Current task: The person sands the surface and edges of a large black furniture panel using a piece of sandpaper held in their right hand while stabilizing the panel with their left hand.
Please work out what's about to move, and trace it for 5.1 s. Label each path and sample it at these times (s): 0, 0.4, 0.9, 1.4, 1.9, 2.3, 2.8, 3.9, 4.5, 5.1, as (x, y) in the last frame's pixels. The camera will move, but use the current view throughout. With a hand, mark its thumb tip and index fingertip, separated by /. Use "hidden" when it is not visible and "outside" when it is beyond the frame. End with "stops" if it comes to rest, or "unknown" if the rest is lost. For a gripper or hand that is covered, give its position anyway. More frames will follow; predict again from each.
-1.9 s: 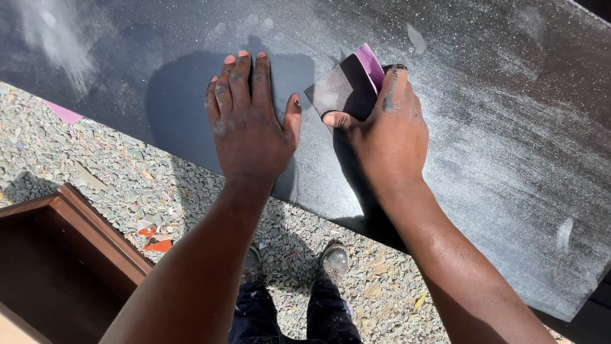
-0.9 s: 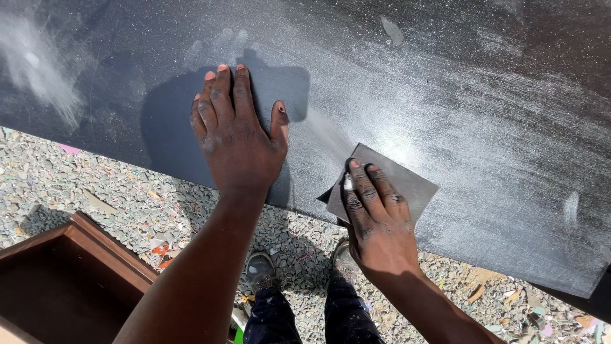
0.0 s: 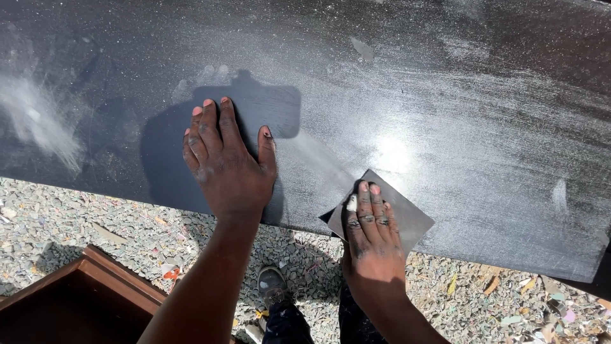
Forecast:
folded gray sandpaper: (382, 212) (384, 205) (340, 170) (385, 59) (399, 58) (416, 73) (389, 62) (475, 36) (393, 27) (402, 43)
left hand: (263, 129)/(224, 100) (263, 128)/(224, 100) (257, 129)/(228, 103) (255, 130)/(231, 96) outside outside outside (419, 87)/(386, 45) (305, 44)/outside (299, 40)/outside
right hand: (360, 240)/(345, 200) (343, 222)/(350, 188) (287, 196)/(304, 161) (327, 73)/(351, 32) (359, 89)/(358, 46) (386, 116)/(377, 68) (352, 90)/(350, 83) (484, 37)/(472, 52) (365, 43)/(417, 11) (369, 47)/(427, 15)

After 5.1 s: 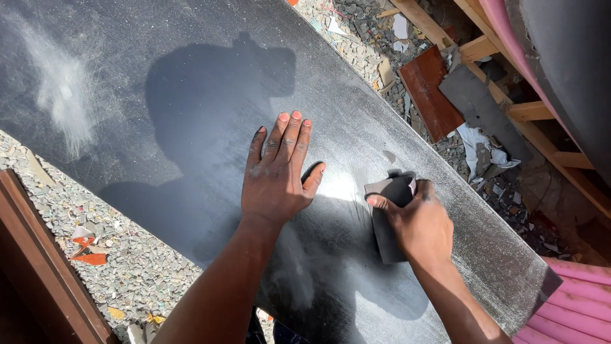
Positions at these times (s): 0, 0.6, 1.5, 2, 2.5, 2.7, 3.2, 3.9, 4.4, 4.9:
folded gray sandpaper: (390, 205) (378, 188) (390, 227) (391, 231) (376, 194) (390, 214) (384, 194) (402, 230) (394, 236) (396, 236)
right hand: (367, 198)/(415, 193) (354, 180)/(402, 175) (359, 241)/(358, 227) (360, 245)/(361, 220) (331, 204)/(348, 169) (356, 229)/(365, 198) (348, 210)/(357, 181) (365, 244)/(376, 217) (357, 249)/(369, 224) (357, 238)/(370, 217)

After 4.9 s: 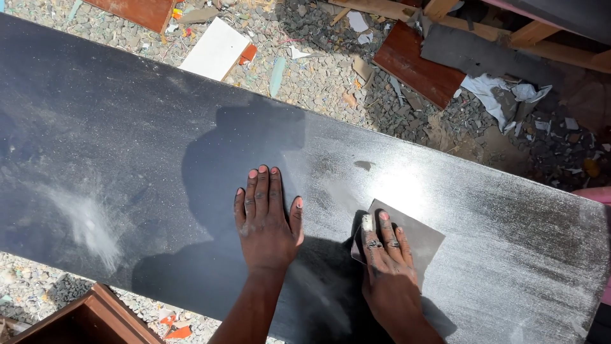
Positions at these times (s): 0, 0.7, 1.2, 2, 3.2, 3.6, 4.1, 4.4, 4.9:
folded gray sandpaper: (399, 241) (396, 237) (411, 246) (397, 216) (367, 193) (385, 202) (436, 188) (420, 190) (378, 195)
right hand: (362, 256)/(367, 231) (364, 259)/(368, 226) (380, 267)/(383, 234) (378, 214)/(410, 196) (344, 188)/(391, 173) (393, 226)/(388, 186) (410, 210)/(407, 168) (397, 202)/(387, 169) (337, 200)/(359, 169)

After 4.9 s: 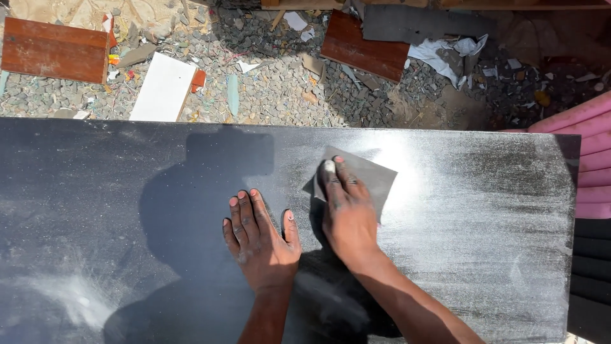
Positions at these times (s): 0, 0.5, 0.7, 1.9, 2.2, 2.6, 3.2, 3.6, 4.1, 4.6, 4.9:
folded gray sandpaper: (355, 184) (343, 167) (372, 177) (348, 151) (371, 165) (405, 182) (407, 181) (350, 162) (335, 155) (341, 164) (365, 170)
left hand: (287, 212)/(250, 192) (286, 213)/(250, 193) (285, 210)/(249, 191) (286, 213)/(252, 191) (288, 212)/(254, 190) (290, 211)/(256, 188) (317, 183)/(303, 226) (299, 168)/(302, 228) (295, 156)/(301, 224) stops
right hand: (320, 200)/(330, 165) (323, 201)/(308, 163) (339, 199)/(342, 160) (329, 188)/(316, 150) (347, 191)/(339, 160) (389, 209)/(379, 179) (388, 205)/(376, 173) (331, 196)/(318, 159) (311, 191)/(299, 152) (328, 198)/(318, 165) (404, 190)/(365, 157)

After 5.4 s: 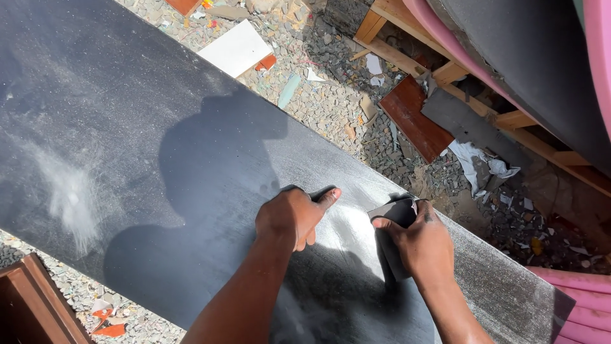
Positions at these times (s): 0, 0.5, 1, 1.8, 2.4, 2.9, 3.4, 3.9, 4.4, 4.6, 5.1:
folded gray sandpaper: (393, 227) (380, 200) (402, 236) (370, 196) (389, 212) (395, 228) (389, 241) (417, 245) (409, 228) (369, 231) (424, 230)
left hand: (341, 186)/(314, 242) (338, 188)/(313, 237) (339, 188)/(306, 226) (338, 191)/(306, 229) (331, 188)/(305, 212) (336, 185)/(310, 229) (344, 188)/(309, 222) (343, 183)/(312, 239) (338, 183)/(308, 231) stops
right hand: (376, 219)/(417, 223) (359, 193)/(398, 175) (377, 215)/(423, 212) (343, 179)/(395, 168) (359, 189)/(411, 178) (374, 209)/(418, 200) (372, 224)/(413, 218) (401, 253)/(401, 215) (378, 247)/(379, 206) (340, 251)/(334, 217) (387, 222)/(410, 202)

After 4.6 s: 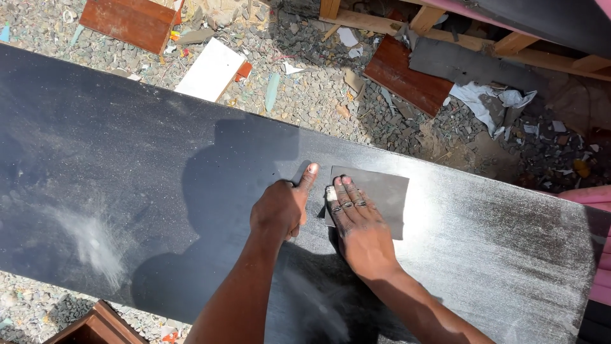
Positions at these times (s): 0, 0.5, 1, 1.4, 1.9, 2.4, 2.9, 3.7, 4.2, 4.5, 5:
folded gray sandpaper: (368, 202) (420, 186) (520, 292) outside outside outside outside (553, 343) outside outside outside
left hand: (312, 161)/(305, 216) (317, 166)/(307, 218) (337, 256)/(330, 252) outside/(415, 304) outside/(472, 314) outside outside outside outside outside (554, 335)/outside
right hand: (346, 228)/(330, 197) (380, 189)/(398, 162) (490, 269)/(523, 260) (518, 342)/(553, 333) outside outside outside outside outside outside outside

